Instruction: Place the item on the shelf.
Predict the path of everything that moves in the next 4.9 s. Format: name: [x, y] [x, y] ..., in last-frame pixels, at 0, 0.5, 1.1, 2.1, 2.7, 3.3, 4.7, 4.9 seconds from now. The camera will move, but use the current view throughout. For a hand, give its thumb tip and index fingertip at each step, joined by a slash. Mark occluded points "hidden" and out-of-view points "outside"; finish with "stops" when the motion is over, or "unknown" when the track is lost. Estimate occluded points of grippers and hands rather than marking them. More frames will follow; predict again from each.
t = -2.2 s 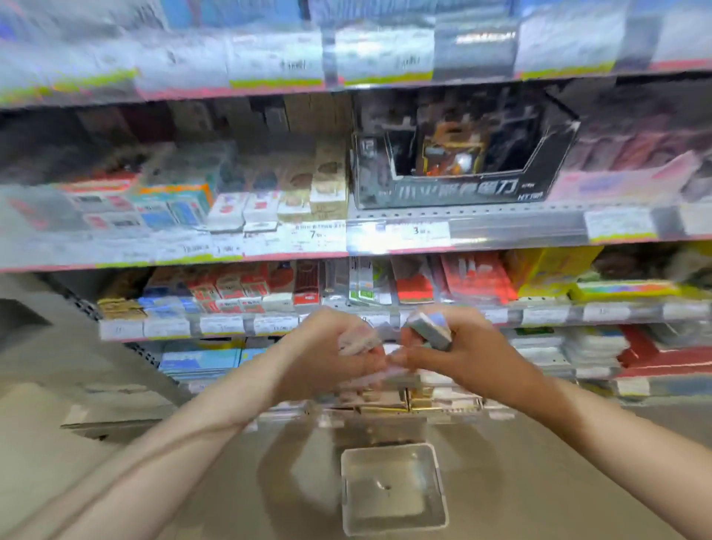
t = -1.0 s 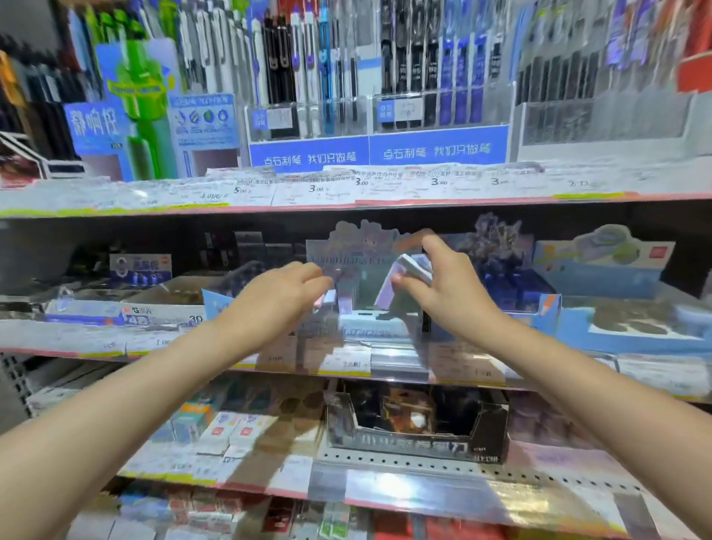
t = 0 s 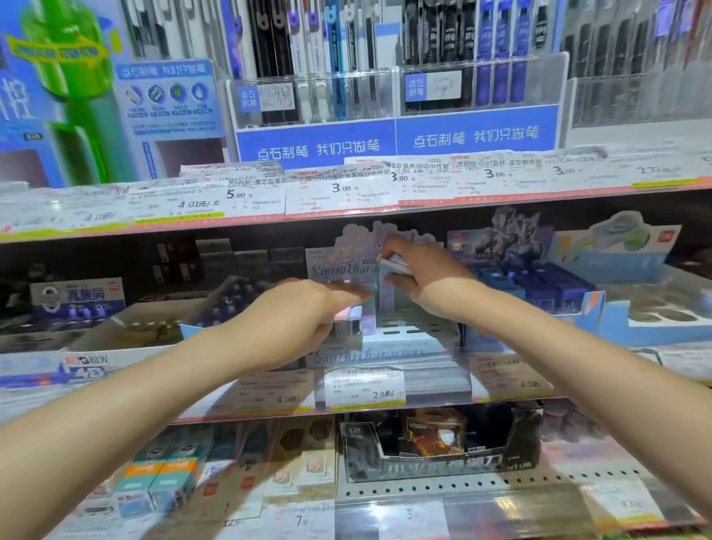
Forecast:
light blue slim lead refill case: [395, 267] [394, 275] [410, 279] [406, 302] [391, 281] [389, 289] hidden hidden
pink and lilac slim lead refill case: [399, 262] [398, 269] [413, 272] [412, 294] [443, 261] [406, 268] [410, 296] [398, 301]
blue-capped pink lead refill case: [354, 313] [352, 314] [351, 308] [367, 290] [347, 292] [350, 311] [361, 306] [362, 294]
pink-capped blue lead refill case: [342, 315] [340, 315] [338, 309] [353, 287] [333, 291] [338, 314] [349, 304] [348, 294]
left hand: [324, 306]/[369, 288] [325, 313]/[368, 289] [323, 312]/[371, 289] [397, 295]/[392, 312] [374, 299]/[370, 324] [329, 316]/[371, 285] [386, 305]/[369, 333] [414, 310]/[388, 314]
right hand: [386, 277]/[379, 259] [385, 279]/[382, 272] [405, 285]/[387, 269] [385, 334]/[396, 321] [395, 274]/[399, 250] [383, 276]/[379, 262] [392, 262]/[387, 276] [380, 262]/[382, 289]

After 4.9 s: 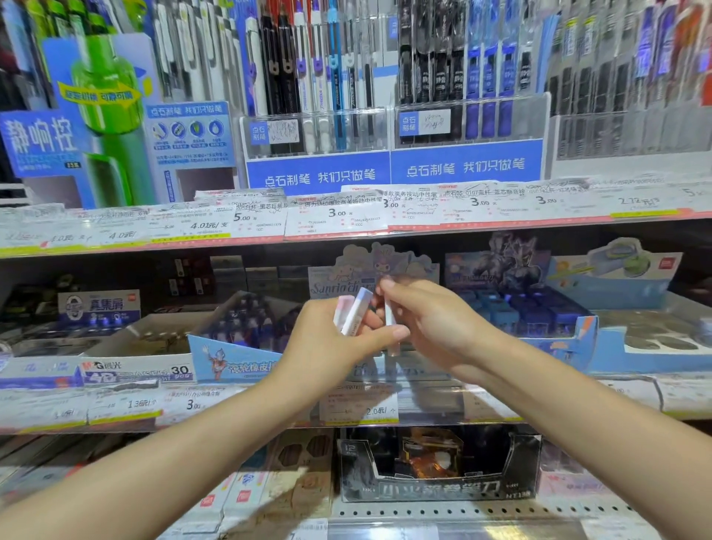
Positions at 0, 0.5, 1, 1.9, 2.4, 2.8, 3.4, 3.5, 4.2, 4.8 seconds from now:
pink and lilac slim lead refill case: [390, 320] [385, 304] [385, 309] [385, 320] hidden hidden hidden hidden hidden hidden
blue-capped pink lead refill case: [356, 312] [359, 306] [349, 320] [351, 302] [364, 321] [383, 326] [380, 320] [379, 321] [389, 316] [386, 324]
pink-capped blue lead refill case: [343, 311] [344, 306] [337, 323] [339, 304] [351, 314] [324, 323] [319, 314] [324, 312] [332, 326] [329, 324]
left hand: [404, 328]/[381, 331] [382, 311]/[369, 335] [327, 331]/[321, 340] [341, 312]/[321, 325] [399, 337]/[369, 349] [362, 327]/[363, 356] [368, 334]/[369, 344] [365, 325]/[368, 345] [324, 322]/[366, 301] [320, 324]/[366, 309]
right hand: [375, 282]/[375, 307] [383, 294]/[384, 267] [384, 298]/[379, 277] [391, 306]/[380, 302] [378, 315]/[370, 313] [400, 315]/[392, 314] [389, 313]/[384, 297] [392, 309]/[393, 285] [395, 297]/[385, 290] [387, 314]/[377, 313]

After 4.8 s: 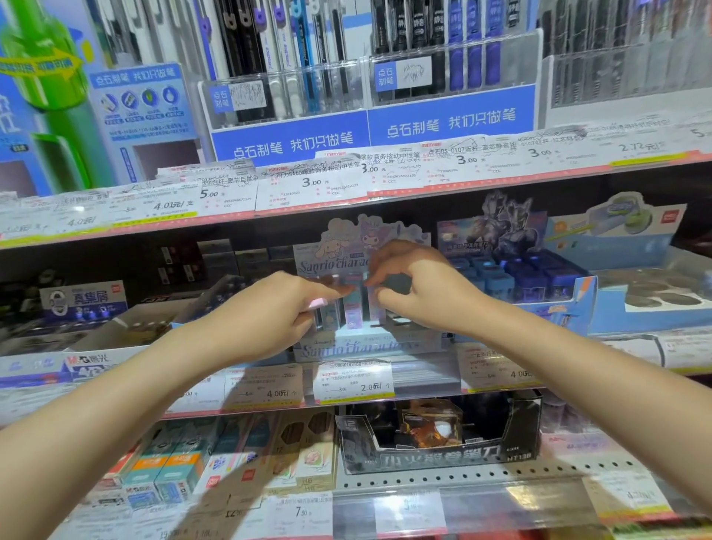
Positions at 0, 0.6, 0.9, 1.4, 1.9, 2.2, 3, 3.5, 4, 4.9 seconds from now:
pink-capped blue lead refill case: [317, 303] [336, 305] [348, 300] [345, 306] [351, 304] [372, 267] [378, 295] [377, 304] hidden hidden
pink-capped blue lead refill case: hidden hidden [316, 307] [290, 304] [280, 295] [296, 298] hidden hidden [350, 314] [381, 296]
left hand: [307, 303]/[355, 285] [343, 316]/[339, 337] [373, 323]/[356, 342] [341, 316]/[342, 329] [333, 302]/[337, 312] [336, 295]/[347, 294] [298, 308]/[356, 282] [305, 309]/[358, 275] [374, 349]/[384, 274] [360, 307]/[360, 303]
right hand: [377, 289]/[366, 288] [344, 309]/[335, 290] [358, 302]/[356, 296] [372, 285]/[366, 293] [373, 302]/[368, 296] [386, 264]/[391, 240] [381, 283]/[367, 271] [373, 294]/[362, 296] [344, 312]/[345, 306] [389, 296]/[393, 271]

